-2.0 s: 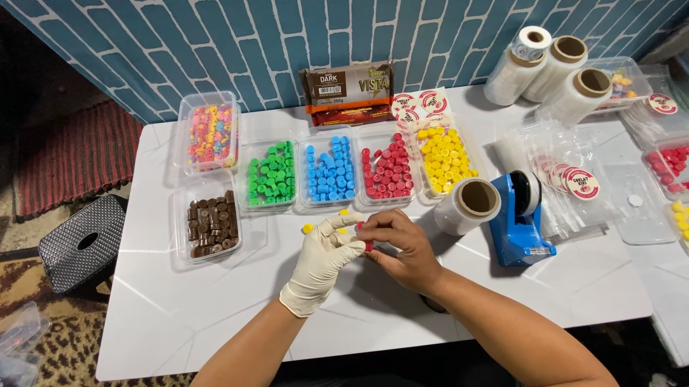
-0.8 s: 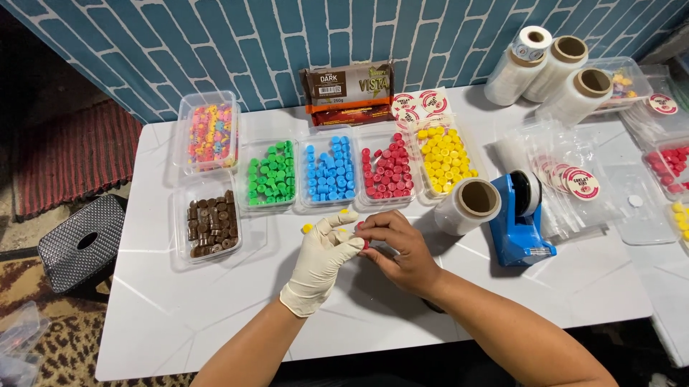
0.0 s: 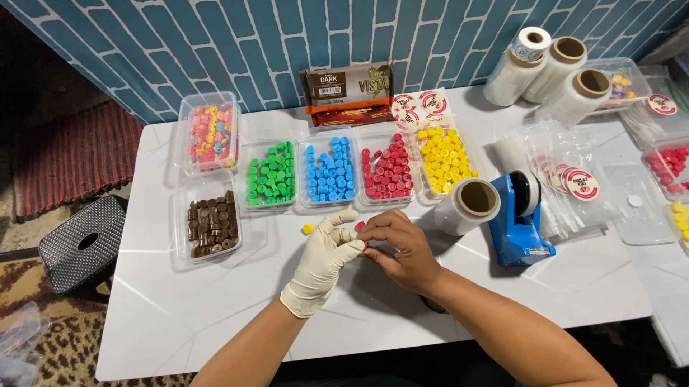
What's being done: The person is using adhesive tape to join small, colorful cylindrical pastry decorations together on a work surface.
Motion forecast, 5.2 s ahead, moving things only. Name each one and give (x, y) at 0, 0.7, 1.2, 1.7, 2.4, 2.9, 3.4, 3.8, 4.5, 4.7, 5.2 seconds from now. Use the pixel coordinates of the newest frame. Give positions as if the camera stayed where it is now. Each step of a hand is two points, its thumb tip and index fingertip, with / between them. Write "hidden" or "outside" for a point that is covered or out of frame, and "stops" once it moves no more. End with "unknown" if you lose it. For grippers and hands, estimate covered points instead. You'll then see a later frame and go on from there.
red cylindrical pastry decoration: (365, 245) (365, 246) (365, 244) (361, 236) (365, 236) (366, 238) (364, 239) (364, 239) (364, 240) (372, 232) (366, 243)
left hand: (364, 244)/(354, 216) (363, 242)/(351, 222) (359, 239)/(351, 219) (361, 240)/(346, 221) (368, 243)/(350, 219) (368, 246)/(349, 219) (358, 234)/(365, 230) (369, 239)/(367, 229) (370, 249)/(362, 215) (366, 245)/(359, 218) (370, 242)/(362, 221)
right hand: (360, 246)/(358, 234) (360, 248)/(357, 233) (361, 247)/(357, 230) (365, 242)/(361, 226) (370, 236)/(364, 229) (367, 243)/(363, 237) (368, 237)/(360, 228) (365, 241)/(357, 226) (369, 241)/(358, 228) (371, 235)/(366, 223) (361, 246)/(356, 230)

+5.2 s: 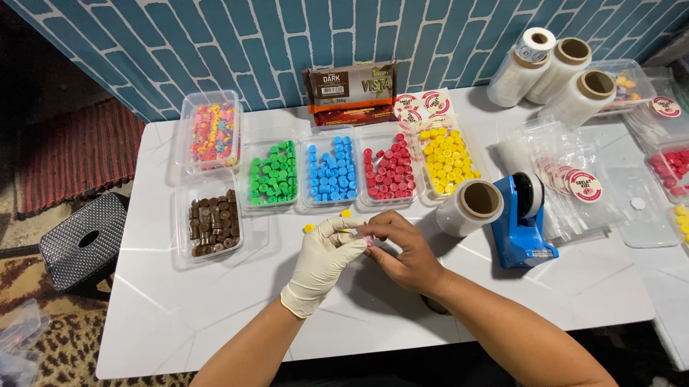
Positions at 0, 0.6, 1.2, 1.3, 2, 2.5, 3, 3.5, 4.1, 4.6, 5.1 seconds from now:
left hand: (372, 241)/(364, 220) (367, 240)/(363, 222) (367, 243)/(366, 225) (368, 242)/(369, 226) (356, 230)/(368, 230) (366, 238)/(370, 236) (366, 237)/(368, 244) (371, 248)/(370, 244) stops
right hand: (364, 245)/(358, 230) (364, 246)/(360, 225) (369, 245)/(369, 241) (367, 245)/(371, 241) (367, 245)/(366, 231) (366, 248)/(369, 236) (366, 248)/(364, 233) (362, 249)/(360, 232) (362, 249)/(360, 231) (360, 253)/(366, 239) (360, 251)/(358, 234)

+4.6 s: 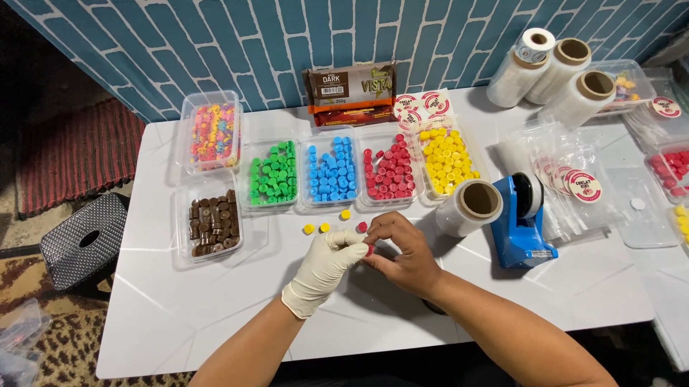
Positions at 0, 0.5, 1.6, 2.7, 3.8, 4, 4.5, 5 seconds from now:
red cylindrical pastry decoration: (369, 249) (367, 246) (375, 221) stops
roll of clear plastic film: (469, 209) (469, 209) (469, 209) (469, 209) (450, 222) stops
left hand: (372, 247)/(371, 245) (371, 247)/(367, 247) (306, 212)/(313, 210) (362, 246)/(356, 232) (407, 226)/(419, 208) (409, 218)/(416, 214) (405, 232)/(402, 232) (388, 249)/(386, 250)
right hand: (359, 253)/(365, 240) (359, 251)/(357, 234) (383, 232)/(374, 217) (465, 254)/(461, 244) (454, 242)/(458, 190) (454, 242)/(458, 191) (443, 240)/(462, 191) (432, 233)/(461, 185)

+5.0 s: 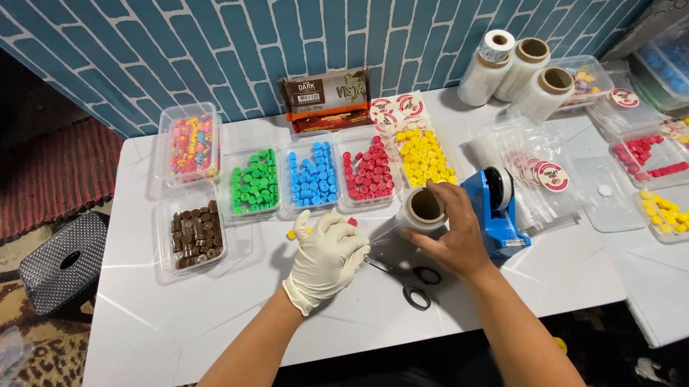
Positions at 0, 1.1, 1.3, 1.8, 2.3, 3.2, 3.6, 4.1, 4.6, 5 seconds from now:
black-handled scissors: (404, 277) (412, 281) (430, 274) (435, 246) (435, 284) (378, 290) (378, 290) (378, 290) (378, 290) (406, 286)
piece of clear plastic film: (382, 238) (375, 242) (374, 241) (371, 238) (372, 238) (374, 239) (372, 240) (367, 248) (365, 246) (371, 239)
left hand: (366, 247)/(364, 249) (355, 244)/(356, 252) (358, 247)/(359, 253) (350, 244)/(353, 252) (351, 241)/(353, 245) (354, 245)/(352, 252) (353, 246)/(351, 252) (369, 265)/(365, 241) (356, 250)/(359, 250) (355, 247)/(355, 244)
right hand: (406, 229)/(430, 181) (452, 300)/(428, 278) (461, 293)/(442, 261) (501, 244)/(462, 230) (473, 309)/(456, 283) (388, 257)/(387, 250) (383, 246)/(379, 257) (370, 249)/(367, 259) (370, 244)/(367, 252) (451, 289)/(425, 274)

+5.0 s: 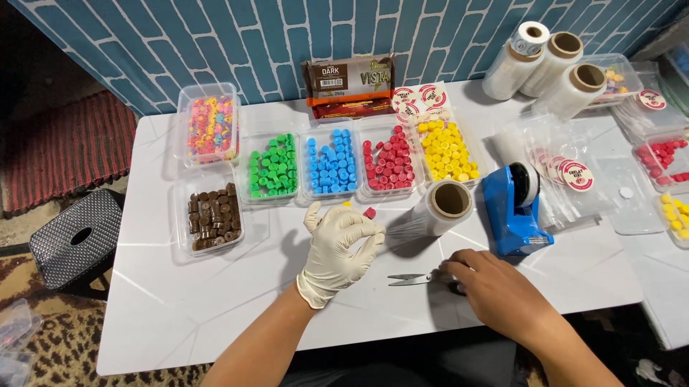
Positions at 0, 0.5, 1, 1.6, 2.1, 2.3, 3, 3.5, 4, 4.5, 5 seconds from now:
black-handled scissors: (427, 278) (434, 281) (476, 236) (434, 222) hidden hidden hidden hidden hidden (425, 294) (458, 280)
piece of clear plastic film: (398, 229) (399, 228) (398, 228) (397, 228) (397, 229) (396, 230) (396, 232) (393, 235) (390, 237) (370, 229) (376, 258)
left hand: (381, 237)/(382, 233) (379, 235)/(381, 232) (379, 233)/(381, 231) (377, 233)/(381, 231) (379, 231)/(384, 231) (378, 230)/(382, 231) (376, 230)/(380, 232) (375, 228)/(384, 234) (374, 229)/(382, 234) (362, 223)/(364, 224) (363, 251)/(365, 250)
right hand: (471, 283)/(445, 268) (478, 288)/(449, 270) (519, 248)/(489, 221) (473, 217)/(467, 222) (457, 220)/(452, 231) (456, 218)/(452, 233) (443, 218)/(440, 228) (448, 224)/(437, 220) (439, 233)/(431, 232) (451, 291)/(441, 289) (481, 313)/(460, 271)

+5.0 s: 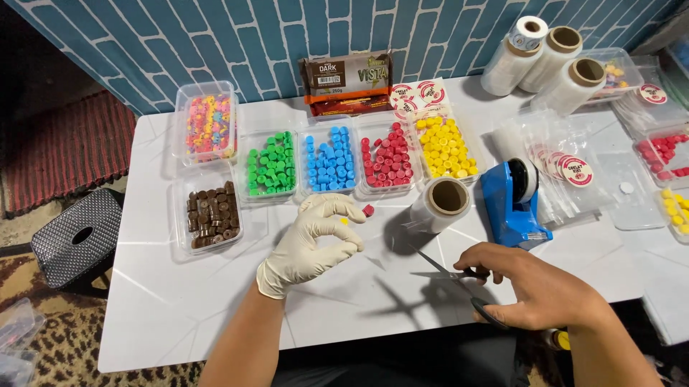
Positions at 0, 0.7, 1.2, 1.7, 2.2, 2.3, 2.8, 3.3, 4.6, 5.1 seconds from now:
black-handled scissors: (454, 277) (425, 269) (425, 270) (418, 264) (412, 266) (411, 265) (412, 271) (413, 269) (407, 260) (408, 260)
piece of clear plastic film: (371, 255) (388, 247) (387, 252) (389, 256) (390, 262) (390, 262) (385, 260) (382, 253) (379, 244) (378, 242)
left hand: (359, 248)/(360, 247) (371, 249)/(372, 246) (367, 253)/(370, 251) (371, 257)/(373, 256) (372, 262)/(374, 259) (373, 264)/(375, 261) (376, 257)/(377, 253) (376, 248)/(377, 245) (374, 243)/(374, 238) (375, 240)/(375, 236)
right hand: (478, 310)/(457, 268) (443, 299)/(431, 272) (446, 298)/(431, 263) (440, 290)/(426, 257) (444, 284)/(420, 253) (443, 283)/(419, 254) (437, 290)/(421, 266) (436, 294)/(424, 274) (429, 283)/(416, 261) (429, 283)/(418, 262)

